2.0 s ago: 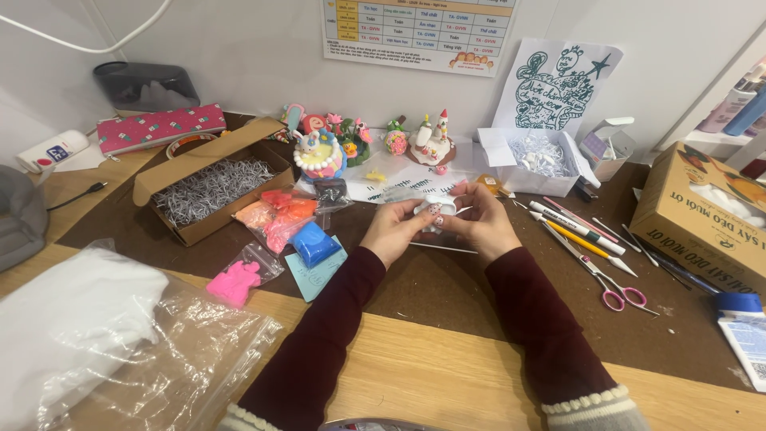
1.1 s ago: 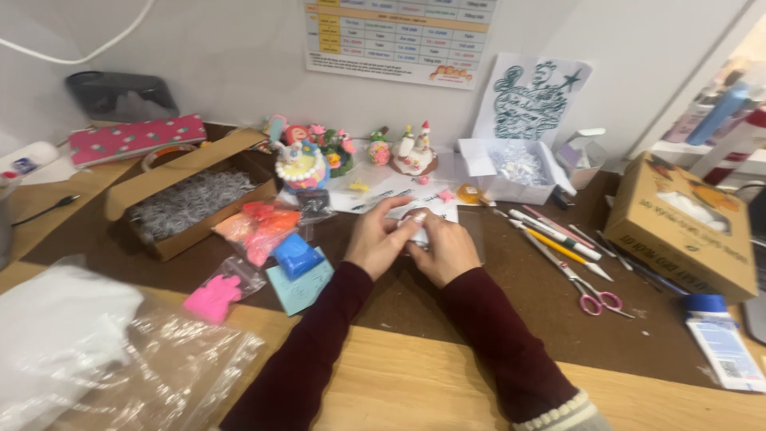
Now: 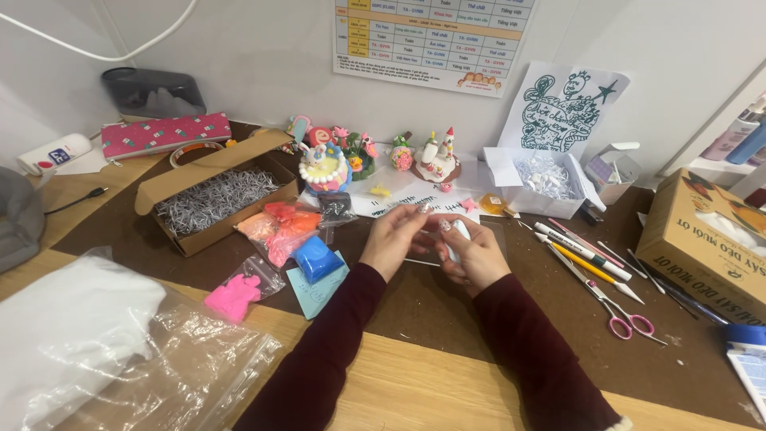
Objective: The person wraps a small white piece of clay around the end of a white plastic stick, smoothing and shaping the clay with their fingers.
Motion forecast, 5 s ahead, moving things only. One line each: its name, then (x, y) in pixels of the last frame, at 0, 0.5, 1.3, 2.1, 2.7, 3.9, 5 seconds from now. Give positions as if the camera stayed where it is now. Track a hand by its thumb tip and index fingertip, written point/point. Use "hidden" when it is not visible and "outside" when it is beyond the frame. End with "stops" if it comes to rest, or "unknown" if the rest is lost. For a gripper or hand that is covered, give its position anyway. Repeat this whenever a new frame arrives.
lump of white modelling clay: (457, 239) (466, 243) (437, 237) (394, 240) (400, 236) (409, 245) hidden
left hand: (432, 214)/(434, 212) (483, 273)/(459, 217) (460, 244)/(448, 197) (395, 185)/(393, 232) (419, 212)/(414, 215) (429, 207)/(427, 226) (444, 217)/(454, 236)
right hand: (442, 224)/(429, 220) (460, 205)/(456, 241) (482, 193)/(415, 220) (481, 206)/(452, 219) (481, 205)/(458, 219) (466, 220)/(457, 227) (498, 193)/(489, 225)

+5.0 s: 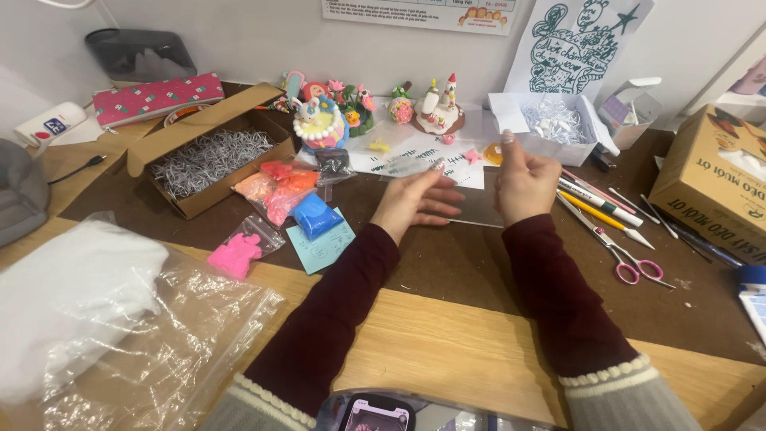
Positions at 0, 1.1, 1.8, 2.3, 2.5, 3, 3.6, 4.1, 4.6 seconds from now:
lump of white modelling clay: hidden (452, 179) (406, 200) (422, 186) (432, 199) (437, 201) (424, 201) (434, 193) (442, 195)
left hand: (444, 167)/(456, 188) (461, 188)/(455, 152) (418, 147)/(416, 195) (438, 163)/(438, 175) (441, 165)/(448, 184) (450, 181)/(454, 192) (431, 153)/(425, 198) (444, 166)/(449, 165) (450, 186)/(454, 193)
right hand: (503, 139)/(493, 174) (479, 143)/(413, 176) (488, 154)/(476, 193) (442, 174)/(448, 149) (411, 208)/(410, 178) (422, 207)/(419, 184) (437, 191)/(420, 180) (415, 216)/(422, 170) (439, 204)/(440, 187)

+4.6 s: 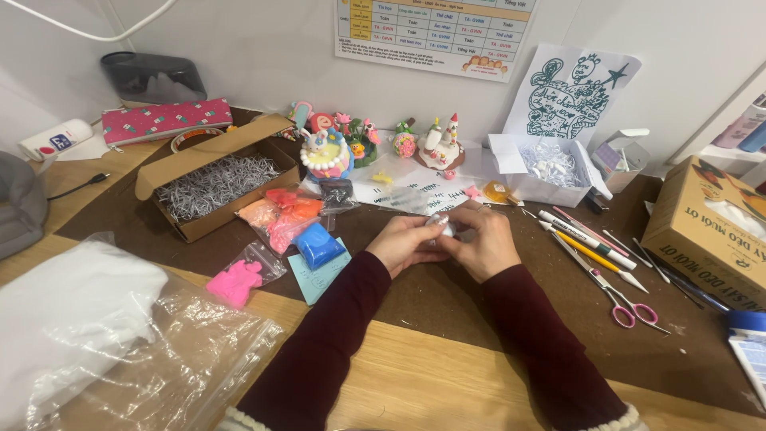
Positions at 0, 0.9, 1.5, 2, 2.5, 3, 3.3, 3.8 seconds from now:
lump of white modelling clay: (440, 227) (466, 235) hidden hidden hidden hidden (472, 232) (484, 239)
left hand: (449, 219)/(452, 225) (429, 245)/(424, 213) (435, 250)/(425, 218) (437, 254)/(425, 218) (433, 258)/(428, 219) (433, 257)/(431, 219) (445, 255)/(433, 219) (445, 254)/(433, 219)
right hand: (437, 236)/(440, 219) (465, 237)/(466, 232) (433, 232)/(435, 216) (434, 222)/(444, 207) (424, 225)/(432, 203) (425, 228)/(429, 197) (462, 226)/(457, 192) (471, 218)/(466, 186)

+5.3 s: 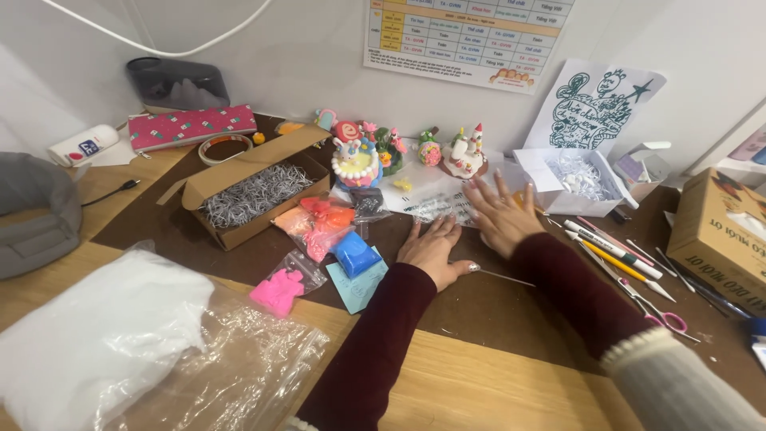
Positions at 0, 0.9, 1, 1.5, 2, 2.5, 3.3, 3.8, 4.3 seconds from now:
lump of white modelling clay: hidden hidden (483, 236) (496, 238) (509, 240) (491, 238) stops
left hand: (473, 264)/(458, 225) (471, 264)/(458, 227) (473, 263)/(458, 226) (474, 263)/(459, 225) (472, 229)/(469, 213) (494, 226)/(497, 238) (499, 234)/(501, 242) (510, 254)/(508, 252) (502, 241)/(504, 247)
right hand: (470, 217)/(459, 188) (455, 208)/(457, 181) (471, 212)/(468, 182) (477, 211)/(479, 186) (484, 248)/(500, 228) (475, 257)/(482, 211) (480, 264)/(487, 218) stops

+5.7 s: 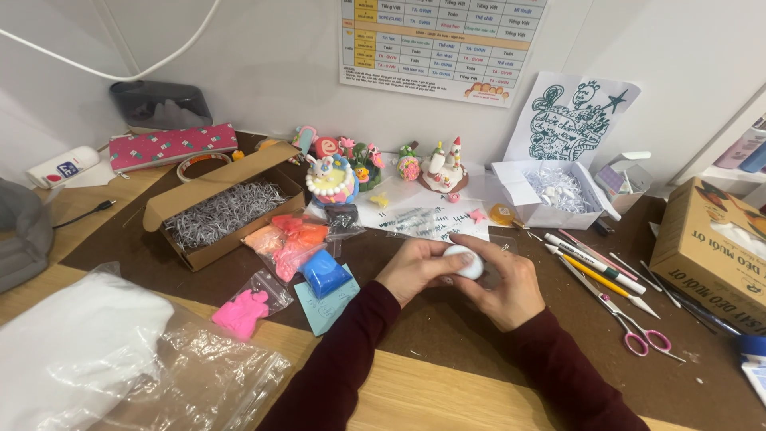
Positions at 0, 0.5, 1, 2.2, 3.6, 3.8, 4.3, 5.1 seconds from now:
lump of white modelling clay: (463, 262) (459, 267) (464, 259) (460, 261) (451, 263) (451, 265) (443, 264) (455, 268)
left hand: (476, 263)/(476, 259) (485, 261)/(480, 266) (473, 258)/(477, 266) (468, 244)/(472, 261) (473, 257)/(475, 260) (460, 252)/(469, 260) (469, 280)/(471, 268) (464, 250)/(469, 268)
right hand: (455, 278)/(455, 243) (454, 280)/(454, 245) (454, 276)/(460, 238) (456, 286)/(457, 238) (458, 281)/(453, 244) (450, 295)/(447, 243) (444, 308)/(443, 239) (443, 284)/(447, 247)

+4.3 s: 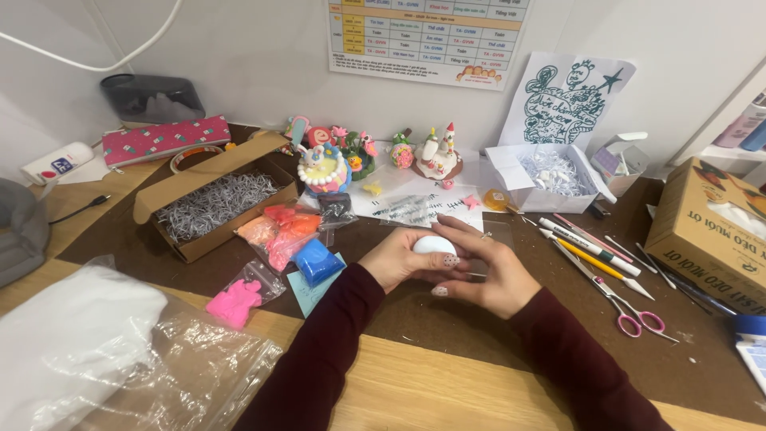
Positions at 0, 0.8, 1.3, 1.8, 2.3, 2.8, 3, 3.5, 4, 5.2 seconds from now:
lump of white modelling clay: (434, 250) (447, 254) (457, 255) (446, 251) (451, 242) (453, 248) (461, 235) (464, 240) (462, 249) (442, 250)
left hand: (461, 265)/(464, 253) (456, 236)/(462, 254) (469, 235)/(474, 257) (454, 227)/(465, 252) (447, 235)/(466, 251) (452, 231)/(463, 243) (460, 254)/(450, 212) (460, 255)/(463, 219) (464, 262)/(475, 226) (442, 279)/(426, 212)
right hand: (436, 294)/(434, 225) (435, 270)/(439, 233) (442, 268)/(451, 243) (452, 257)/(453, 225) (458, 256)/(457, 221) (465, 234)/(456, 244) (472, 225)/(464, 236) (481, 221)/(465, 244) (462, 245)/(456, 248) (453, 262)/(446, 224)

